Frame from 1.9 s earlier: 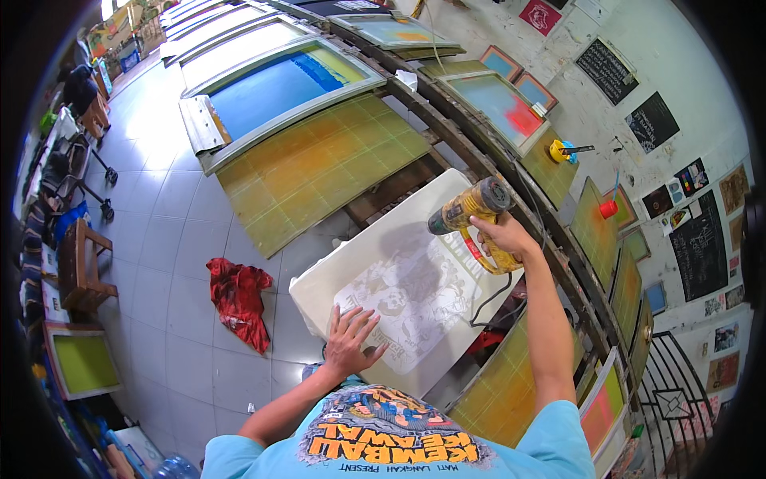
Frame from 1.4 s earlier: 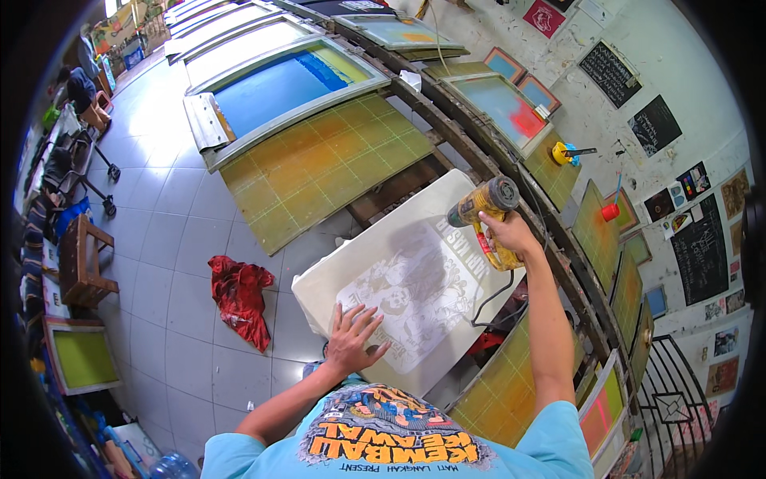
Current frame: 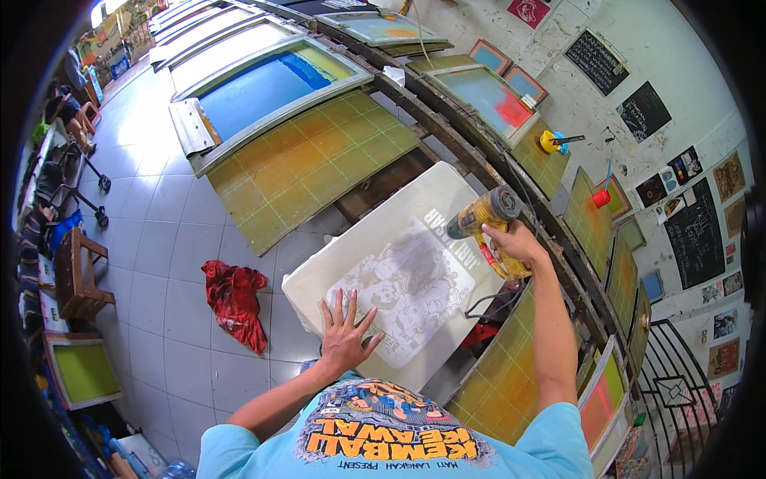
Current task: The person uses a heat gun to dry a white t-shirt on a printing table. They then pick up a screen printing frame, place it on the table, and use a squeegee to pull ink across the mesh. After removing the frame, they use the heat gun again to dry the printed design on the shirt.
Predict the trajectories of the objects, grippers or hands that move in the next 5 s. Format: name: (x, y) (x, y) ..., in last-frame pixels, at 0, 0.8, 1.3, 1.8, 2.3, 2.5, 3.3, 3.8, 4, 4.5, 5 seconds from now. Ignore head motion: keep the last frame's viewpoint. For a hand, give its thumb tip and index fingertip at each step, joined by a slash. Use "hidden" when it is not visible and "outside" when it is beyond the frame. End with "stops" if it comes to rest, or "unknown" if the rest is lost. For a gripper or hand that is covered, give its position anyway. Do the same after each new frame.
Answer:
yellow heat gun: (487, 219) (493, 231) (502, 241) (501, 246) (508, 249) (512, 251) (517, 263) (506, 282) (501, 291) (485, 289) (468, 283)
left hand: (382, 337)/(375, 311) (380, 337)/(374, 311) (378, 336)/(369, 306) (377, 337)/(369, 308) (377, 336)/(369, 308) (377, 336)/(367, 308) (376, 336)/(369, 309) (377, 338)/(370, 309) (385, 342)/(377, 310) (405, 350)/(404, 313) (399, 338)/(386, 293)
right hand: (483, 228)/(487, 231) (493, 241)/(495, 246) (501, 250)/(504, 256) (502, 255)/(503, 262) (508, 259)/(511, 266) (511, 261)/(513, 267) (516, 274)/(518, 276) (508, 296)/(511, 297) (504, 304)/(507, 304) (483, 307)/(485, 308) (470, 298)/(473, 298)

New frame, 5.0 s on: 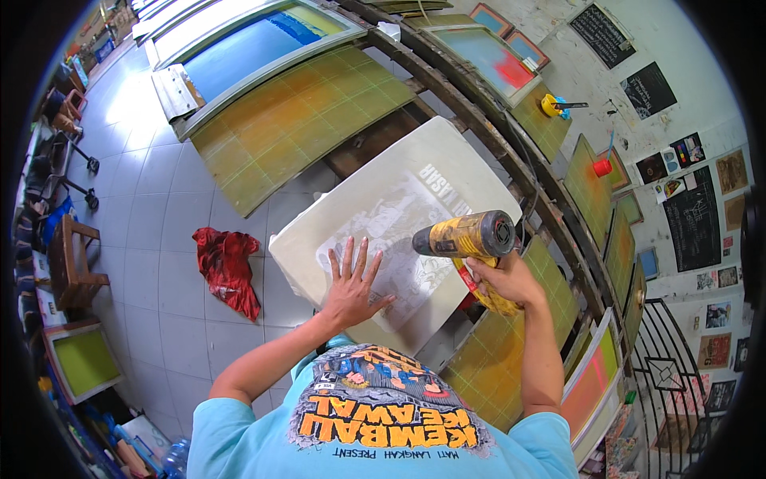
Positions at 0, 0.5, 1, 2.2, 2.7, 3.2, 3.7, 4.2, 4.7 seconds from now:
yellow heat gun: (467, 242) (461, 226) (452, 211) (511, 230) (518, 234) (505, 203) (480, 155) (581, 271) (602, 394)
left hand: (393, 300)/(379, 252) (391, 298)/(369, 247) (389, 299)/(378, 255) (387, 255)/(376, 220) (386, 255)/(363, 213) (385, 264)/(366, 224) (384, 266)/(364, 221) (428, 278)/(413, 224) (562, 397)/(567, 374)
right hand: (469, 258)/(472, 258) (459, 246)/(463, 246) (448, 228)/(452, 233) (497, 240)/(499, 246) (506, 243)/(507, 251) (497, 208)/(498, 214) (464, 161)/(467, 163) (565, 285)/(565, 278) (575, 393)/(579, 388)

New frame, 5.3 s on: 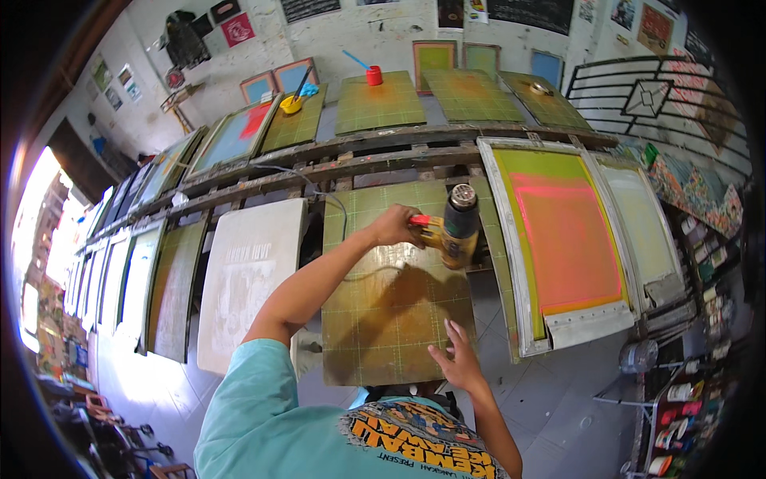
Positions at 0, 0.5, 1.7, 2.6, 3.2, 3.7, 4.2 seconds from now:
yellow heat gun: (456, 231) (444, 208) (433, 217) (433, 217) (433, 217) hidden hidden
left hand: (421, 248)/(419, 225) (417, 227)/(411, 212) (480, 317)/(475, 298) (633, 436)/(630, 432) (595, 457)/(593, 448) outside unknown
right hand: (429, 348)/(446, 321) (451, 364)/(464, 347) (522, 475)/(531, 469) outside outside outside unknown

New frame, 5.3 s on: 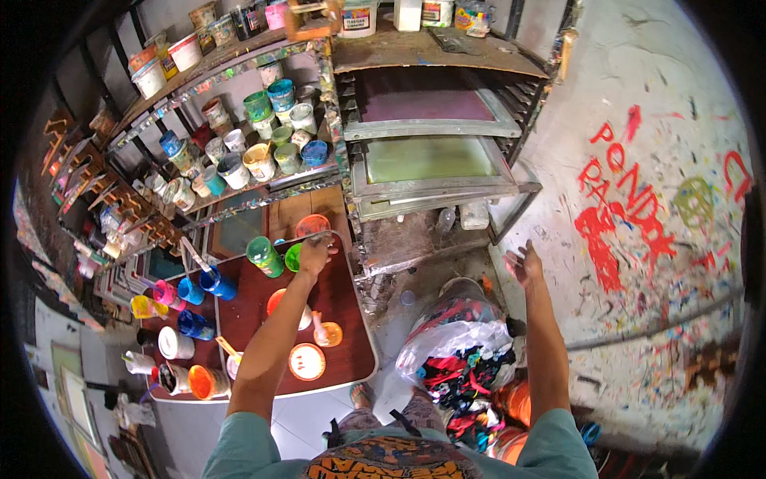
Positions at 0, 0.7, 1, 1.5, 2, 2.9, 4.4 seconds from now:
screen printing frame with black-inked mesh: (433, 201) (440, 212) (449, 234) (446, 237) (454, 308) (232, 476) hidden
aluminium squeegee with black ink: hidden (442, 227) (462, 290) (461, 288) (475, 391) outside outside
left hand: (328, 235)/(331, 233) (357, 247)/(353, 243) (355, 301)/(348, 305) (356, 254)/(358, 276) (366, 361)/(372, 375) outside unknown
right hand: (530, 237)/(518, 245) (517, 215)/(516, 214) (542, 264)/(537, 265) (525, 210)/(521, 222) (558, 314)/(550, 332) (425, 417)/(430, 391) unknown

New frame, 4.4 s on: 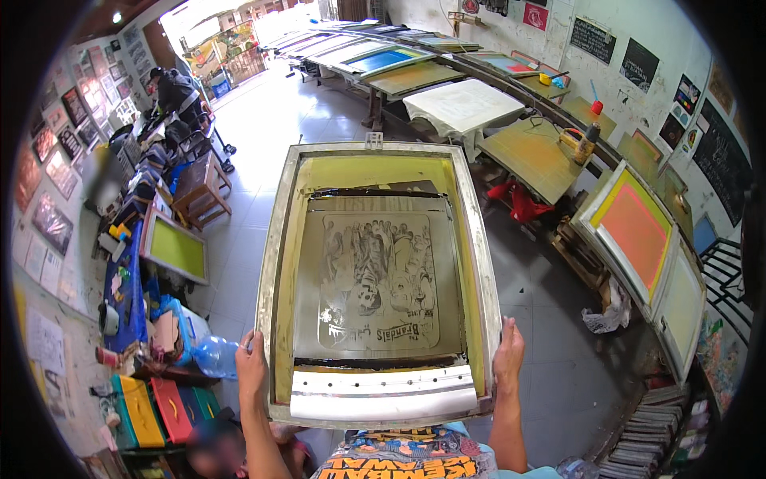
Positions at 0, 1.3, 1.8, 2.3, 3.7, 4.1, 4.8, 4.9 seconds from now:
screen printing frame with black-inked mesh: (377, 275) (451, 126) (464, 126) (461, 127) (459, 121) stops
aluminium squeegee with black ink: (383, 392) (412, 126) (425, 121) (425, 120) (427, 117) (431, 108) (439, 109) (437, 111)
left hand: (256, 334)/(260, 333) (390, 94)/(389, 97) (404, 94)/(402, 97) (404, 92)/(402, 96) (399, 107)/(393, 108) (409, 92)/(397, 98) (417, 101)/(424, 98) (415, 103)/(423, 100)
right hand: (512, 322)/(500, 323) (485, 131)/(481, 145) (495, 130)/(489, 141) (492, 131)/(492, 146) (443, 130)/(458, 131) (462, 120)/(469, 126) (461, 123)/(464, 115) (458, 124)/(461, 117)

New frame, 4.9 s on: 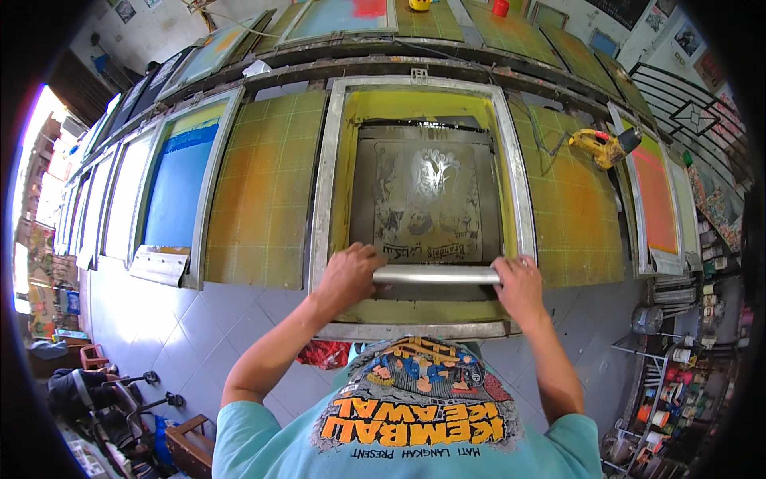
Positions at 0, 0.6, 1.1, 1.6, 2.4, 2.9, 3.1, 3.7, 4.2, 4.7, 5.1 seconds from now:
aluminium squeegee with black ink: (436, 275) (430, 118) (428, 241) (428, 314) (428, 155) (430, 122) (428, 198) (424, 327) (428, 154) (429, 279) (426, 325)
left hand: (374, 285)/(380, 264) (383, 125)/(380, 112) (355, 255)/(372, 228) (359, 323)/(373, 305) (370, 157)/(374, 145) (384, 134)/(374, 117) (364, 204)/(373, 185) (364, 334)/(372, 316) (366, 160)/(367, 145) (355, 286)/(371, 259) (379, 342)/(377, 305)
right hand: (498, 282)/(496, 268) (486, 129)/(481, 119) (500, 241)/(494, 235) (499, 313)/(494, 308) (488, 157)/(482, 150) (485, 132)/(481, 127) (498, 206)/(489, 196) (491, 323)/(487, 317) (489, 161)/(481, 151) (509, 278)/(494, 263) (490, 342)/(483, 313)

